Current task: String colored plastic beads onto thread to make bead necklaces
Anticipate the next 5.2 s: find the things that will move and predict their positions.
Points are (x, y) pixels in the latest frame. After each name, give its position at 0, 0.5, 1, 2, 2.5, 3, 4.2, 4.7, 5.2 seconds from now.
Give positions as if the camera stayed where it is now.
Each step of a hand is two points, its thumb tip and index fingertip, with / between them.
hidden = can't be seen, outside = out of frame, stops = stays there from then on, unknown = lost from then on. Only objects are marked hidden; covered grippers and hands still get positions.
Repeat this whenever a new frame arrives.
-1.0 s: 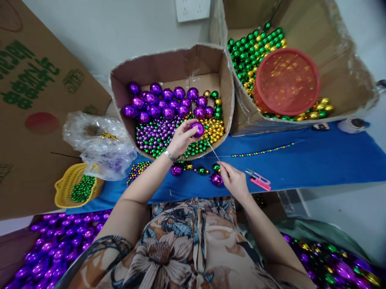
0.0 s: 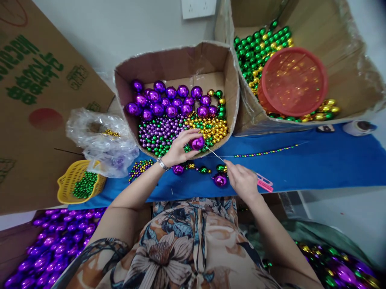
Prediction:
long beading needle: (215, 154) (213, 161) (213, 147) (213, 148) (231, 154) (250, 136) (261, 136) outside (355, 134)
partly strung bead necklace: (200, 169) (200, 169) (200, 169) (200, 169) (200, 169) (200, 169) (207, 171) (187, 175) (180, 172)
large purple bead: (197, 143) (202, 151) (221, 157) (222, 158) (235, 162) (236, 168) (236, 168) (218, 172) (215, 170)
left hand: (200, 153)/(203, 136) (207, 160)/(204, 138) (208, 132)/(211, 127) (210, 139)/(207, 136) (232, 151)/(230, 150) (242, 137)/(240, 137) (203, 182)/(205, 171) (224, 175)/(221, 170) (220, 176)/(219, 164)
right hand: (228, 168)/(223, 161) (220, 171)/(215, 165) (225, 169)/(221, 169) (228, 168)/(224, 165) (236, 167)/(238, 154) (233, 156)/(228, 152) (250, 153)/(245, 155) outside/(375, 149) outside/(363, 135)

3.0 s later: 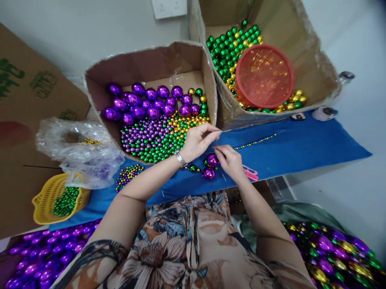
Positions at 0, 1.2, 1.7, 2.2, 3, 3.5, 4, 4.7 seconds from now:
long beading needle: (227, 130) (239, 129) (372, 122) (313, 119) (242, 116) (227, 124) (226, 127) (219, 132)
partly strung bead necklace: (194, 169) (194, 169) (175, 176) (167, 174) (170, 178) stops
large purple bead: (212, 161) (212, 161) (204, 168) (202, 167) (199, 165) stops
medium gold bead: (191, 92) (191, 92) (191, 92) (191, 92) (191, 92) (191, 92) (191, 92) (190, 104)
left hand: (219, 132)/(218, 132) (192, 180)/(193, 169) (212, 170)/(209, 166) (208, 172)/(206, 161) (183, 117)/(182, 109) (197, 113)/(198, 110) (205, 116)/(202, 108) (204, 94)/(200, 81)
right hand: (217, 151)/(212, 148) (231, 147)/(227, 149) (344, 128)/(331, 131) (355, 120)/(318, 119) (234, 143)/(227, 141) (226, 147)/(219, 144) (225, 149)/(219, 146) (222, 151)/(215, 148)

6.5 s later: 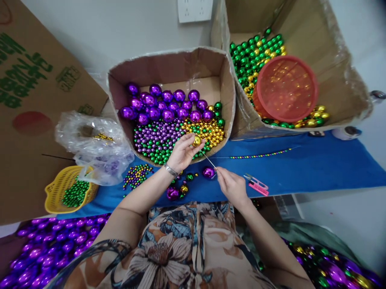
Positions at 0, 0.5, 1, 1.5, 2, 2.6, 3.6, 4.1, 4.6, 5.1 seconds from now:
long beading needle: (209, 160) (211, 163) (214, 153) (209, 154) (212, 152) (204, 151) (204, 154) (208, 155) (226, 142) (217, 147)
medium gold bead: (197, 140) (204, 154) (219, 162) (214, 162) (219, 163) (212, 164) (211, 165) (215, 163) (232, 158) (226, 161)
small light purple bead: hidden hidden hidden hidden hidden (193, 138) (196, 142) (201, 144) (228, 147) (219, 151)
medium green bead: hidden hidden hidden hidden hidden hidden hidden (223, 124) (222, 122) (212, 131)
left hand: (195, 138)/(196, 136) (209, 157)/(202, 150) (180, 134)/(182, 134) (180, 135)/(181, 135) (180, 136)/(182, 137) (192, 137)/(194, 134) (195, 140)/(192, 140) (202, 141)/(196, 141) (220, 126)/(224, 118) (212, 124)/(212, 127)
right hand: (218, 173)/(213, 169) (216, 172)/(213, 168) (224, 170)/(221, 168) (219, 170)/(216, 167) (223, 172)/(220, 169) (217, 172)/(214, 168) (217, 173)/(213, 169) (219, 172)/(218, 168) (233, 167)/(229, 164) (228, 171)/(224, 167)

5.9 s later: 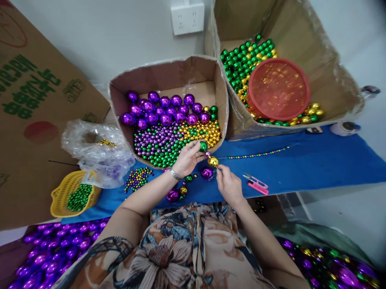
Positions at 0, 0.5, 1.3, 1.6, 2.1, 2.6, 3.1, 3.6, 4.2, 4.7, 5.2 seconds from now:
long beading needle: (209, 157) (212, 160) (224, 159) (218, 158) (214, 159) (213, 159) (230, 159) (250, 141) (324, 135) outside (231, 142)
medium gold bead: (213, 162) (216, 165) (229, 167) (225, 167) (222, 168) (223, 169) (204, 177) stops
small light purple bead: (208, 154) (211, 159) (225, 160) (220, 161) (217, 161) (217, 162) hidden hidden hidden hidden (212, 179)
medium green bead: (203, 146) (205, 152) (222, 153) (216, 154) (211, 155) (211, 157) (222, 170) (227, 166) (217, 179) stops
small gold bead: hidden hidden hidden (204, 137) (201, 142) (200, 145) hidden hidden (228, 174) stops
left hand: (201, 142)/(204, 142) (207, 152)/(206, 146) (213, 134)/(215, 132) (203, 136)/(204, 134) (200, 142)/(200, 139) (204, 147)/(200, 142) (227, 161)/(226, 161) (232, 175)/(238, 158) (207, 174)/(213, 171) (204, 179)/(210, 173) (197, 126)/(198, 113)
right hand: (219, 172)/(216, 167) (222, 172)/(219, 170) (232, 171)/(233, 164) (230, 171)/(231, 164) (228, 172)/(229, 165) (229, 173)/(229, 165) (234, 172)/(231, 164) (240, 165)/(234, 163) (380, 138)/(361, 139) outside/(366, 136) (237, 161)/(232, 154)

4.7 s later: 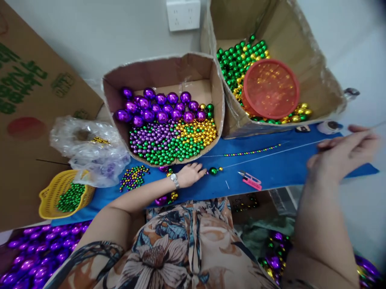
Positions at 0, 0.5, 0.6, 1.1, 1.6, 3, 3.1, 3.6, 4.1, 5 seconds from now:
long beading needle: (378, 125) (227, 138) (224, 144) (204, 153) (205, 157) (205, 148) (205, 148) (202, 151) (217, 161) (211, 155)
large purple bead: (189, 117) (188, 114) (192, 119) (183, 138) (189, 145) (214, 157) (214, 157) (210, 158) (210, 157) (216, 160)
small green bead: hidden hidden hidden hidden hidden hidden hidden (192, 141) (200, 148) hidden
left hand: (200, 176)/(206, 170) (193, 124)/(194, 110) (196, 126)/(195, 113) (179, 131)/(189, 134) (193, 146)/(192, 138) (194, 144)/(195, 146) (195, 144)/(195, 146) (192, 141)/(196, 139) (199, 149)/(201, 144) (210, 156)/(211, 155)
right hand: (371, 134)/(346, 132) (232, 157)/(227, 151) (229, 160)/(224, 153) (217, 168)/(211, 163) (217, 168)/(212, 163) (222, 168)/(218, 166) (221, 168)/(218, 166) (218, 168)/(214, 166) (219, 167)/(216, 163) (221, 165)/(218, 160)

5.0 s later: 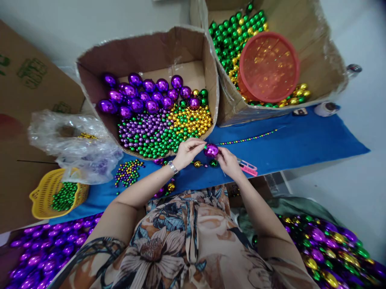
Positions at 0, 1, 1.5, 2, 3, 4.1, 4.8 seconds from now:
long beading needle: (206, 145) hidden hidden hidden (225, 131) (213, 139) (217, 140)
partly strung bead necklace: (175, 177) (178, 166) (172, 179) (176, 167) (174, 176) stops
large purple bead: (212, 150) (223, 159) (194, 175) stops
left hand: (205, 146)/(207, 145) (229, 167)/(229, 153) (221, 173)/(224, 156) (198, 179)/(200, 180) (195, 132)/(195, 129) (180, 116)/(182, 114) (201, 97)/(202, 90)

